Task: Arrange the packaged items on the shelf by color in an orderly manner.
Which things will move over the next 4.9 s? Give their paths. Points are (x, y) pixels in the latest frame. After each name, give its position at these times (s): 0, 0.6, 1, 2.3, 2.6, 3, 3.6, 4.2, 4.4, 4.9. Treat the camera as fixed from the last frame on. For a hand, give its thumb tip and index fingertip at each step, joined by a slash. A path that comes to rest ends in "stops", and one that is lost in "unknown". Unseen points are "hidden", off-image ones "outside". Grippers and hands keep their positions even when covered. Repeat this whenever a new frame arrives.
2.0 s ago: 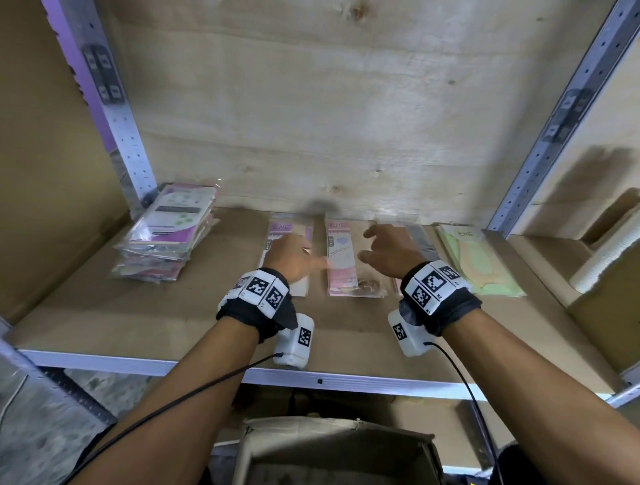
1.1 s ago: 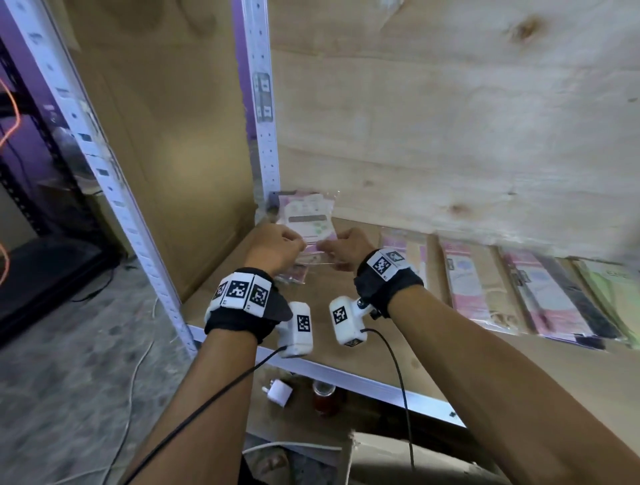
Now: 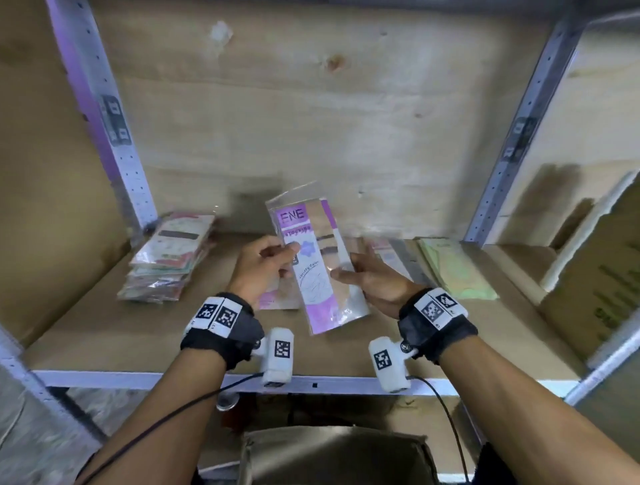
purple-label beige stocking packet: (317, 262) (340, 301) (337, 290) (276, 265) (274, 269) (271, 271) (271, 259) stops
pink-label beige stocking packet: (175, 240) (175, 240) (175, 240) (175, 240) (175, 240) (175, 240) (174, 239) (211, 248) (226, 246) (277, 270)
left hand: (297, 247)/(294, 248) (284, 234)/(283, 259) (280, 230)/(287, 243) (266, 285)/(258, 285) (267, 294)/(256, 291) (261, 280)/(247, 285) (155, 261)/(149, 263) (194, 226)/(197, 241) (208, 216)/(214, 232) (258, 249)/(259, 244)
right hand: (332, 275)/(321, 268) (367, 304)/(356, 299) (368, 288)/(361, 291) (284, 284)/(303, 267) (279, 297)/(302, 270) (284, 290)/(298, 273) (187, 253)/(190, 248) (237, 257)/(235, 251) (257, 267)/(252, 254) (310, 280)/(309, 281)

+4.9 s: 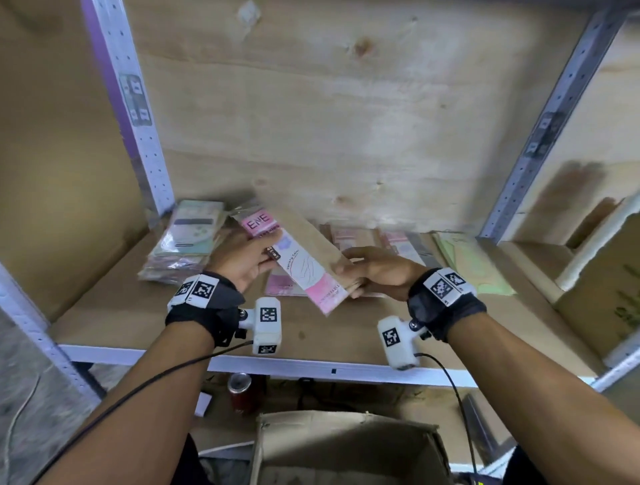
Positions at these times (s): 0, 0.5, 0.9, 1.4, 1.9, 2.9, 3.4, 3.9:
pink-label beige stocking packet: (298, 257) (330, 277) (340, 268) (364, 235) (361, 236) (352, 244) stops
blue-label fishnet stocking packet: (190, 228) (190, 228) (190, 228) (190, 228) (190, 228) (190, 228) (196, 226) (209, 232)
left hand: (281, 235)/(280, 231) (272, 215)/(269, 243) (287, 215)/(292, 228) (341, 239)/(337, 253) (349, 262)/(341, 254) (289, 231)/(289, 230) (178, 229)/(174, 235) (190, 245)/(193, 248)
right hand: (332, 268)/(331, 269) (373, 286)/(362, 272) (384, 278)/(371, 268) (381, 256)/(382, 250) (378, 262)/(377, 264) (356, 237)/(365, 225) (228, 235)/(228, 232) (227, 247)/(233, 239)

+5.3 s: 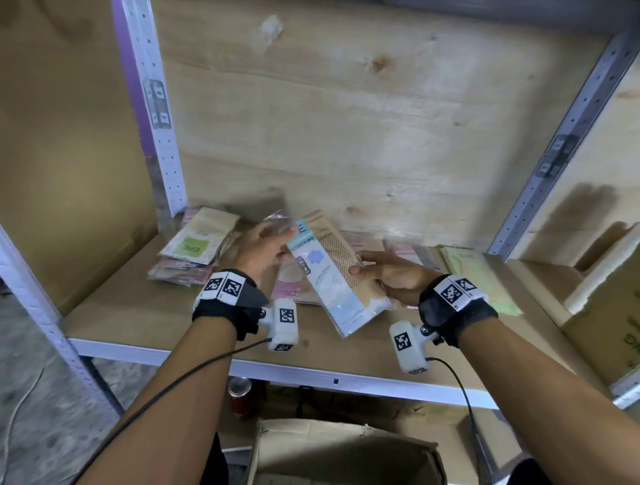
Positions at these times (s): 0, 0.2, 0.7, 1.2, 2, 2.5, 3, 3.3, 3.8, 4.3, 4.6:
blue-label fishnet stocking packet: (335, 273) (335, 296) (337, 294) (339, 286) (341, 251) (334, 245) (305, 260) (303, 263) (295, 283) stops
left hand: (296, 228)/(289, 229) (294, 232)/(290, 233) (288, 221)/(282, 257) (297, 223)/(304, 237) (329, 288)/(331, 282) (308, 276)/(309, 272) (288, 283)/(279, 283) (286, 287)/(276, 286) (248, 249)/(241, 255) (181, 252)/(175, 252) (170, 249)/(172, 248)
right hand: (350, 271)/(343, 268) (355, 292)/(346, 289) (355, 288)/(351, 278) (363, 287)/(361, 275) (355, 284)/(355, 271) (346, 279)/(350, 272) (319, 283)/(328, 275) (319, 287)/(328, 276) (313, 254)/(316, 248) (237, 251)/(233, 251) (224, 250)/(232, 248)

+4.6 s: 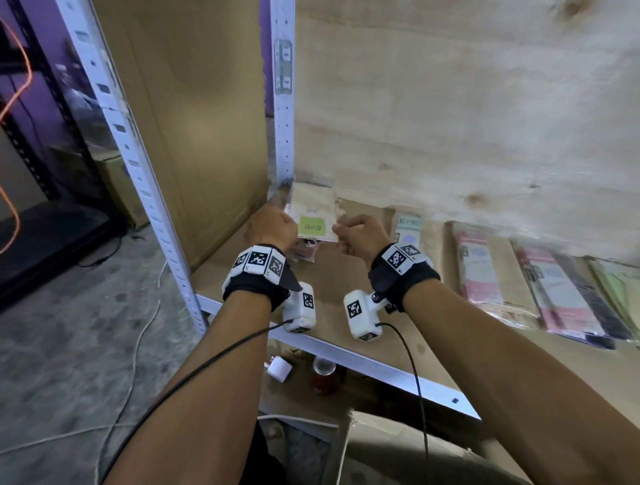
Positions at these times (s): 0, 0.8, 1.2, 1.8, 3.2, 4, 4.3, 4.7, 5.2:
green and pink sock packet: (313, 211) (413, 217) (450, 278) (459, 294) outside outside outside stops
pink-label black stocking packet: hidden (292, 207) (292, 207) (292, 207) (292, 207) (292, 207) (292, 207) (292, 207) (306, 212)
left hand: (284, 222)/(284, 220) (403, 201)/(394, 214) (424, 235)/(414, 229) (420, 226)/(416, 237) outside/(623, 298) outside/(623, 291) outside/(625, 263) (458, 217)/(459, 226) (305, 211)/(294, 217)
right hand: (334, 229)/(345, 229) (467, 185)/(457, 202) (478, 286)/(464, 280) (501, 306)/(491, 307) outside outside outside (565, 273)/(561, 269) (363, 240)/(362, 235)

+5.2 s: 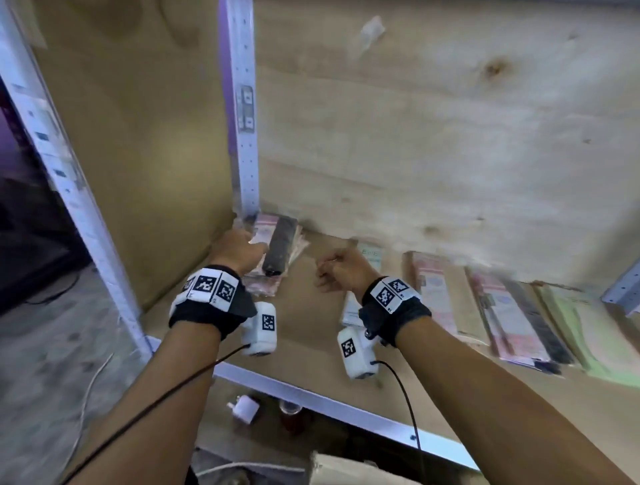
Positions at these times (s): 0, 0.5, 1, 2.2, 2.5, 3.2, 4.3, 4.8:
pink-label black stocking packet: (273, 243) (277, 251) (351, 286) (406, 301) (402, 297) (448, 264) (520, 318) (527, 321)
left hand: (265, 246)/(255, 251) (265, 261)/(258, 263) (310, 242)/(293, 248) (361, 240)/(368, 263) (360, 241)/(366, 267) (445, 297)/(431, 287) (526, 335)/(492, 299) (517, 336)/(492, 302)
right hand: (322, 273)/(321, 268) (298, 269)/(298, 270) (415, 300)/(403, 292) (470, 320)/(463, 314) (460, 316)/(453, 308) (481, 304)/(475, 293) (556, 340)/(563, 342) (554, 344)/(563, 346)

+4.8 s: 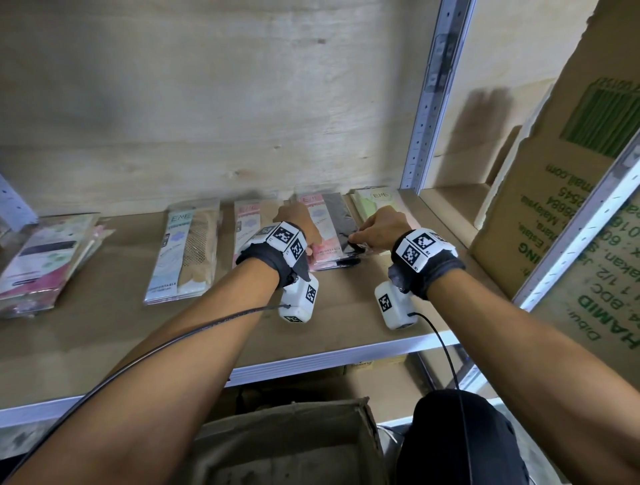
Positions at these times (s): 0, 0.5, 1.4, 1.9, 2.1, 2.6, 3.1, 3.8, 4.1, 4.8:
pink-label black stocking packet: (331, 228) (308, 219) stops
pink-label beige stocking packet bundle: (46, 254) (46, 254) (46, 254) (51, 256) (64, 254) (150, 215) (214, 228) (241, 264) (244, 262) (248, 213)
left hand: (322, 245)/(301, 223) (302, 208)/(282, 208) outside (1, 277)/(16, 293) (15, 286)/(24, 283) (93, 240)/(95, 233) (179, 232)/(184, 230) (145, 225)/(159, 240) (148, 225)/(153, 251) (202, 225)/(214, 239)
right hand: (350, 239)/(362, 238) (352, 212)/(364, 209) (87, 262)/(83, 260) (57, 274)/(66, 272) (72, 273)/(73, 266) (160, 183)/(156, 191) (220, 256)/(222, 253) (275, 260)/(272, 254) (278, 251)/(274, 243) (268, 228)/(279, 223)

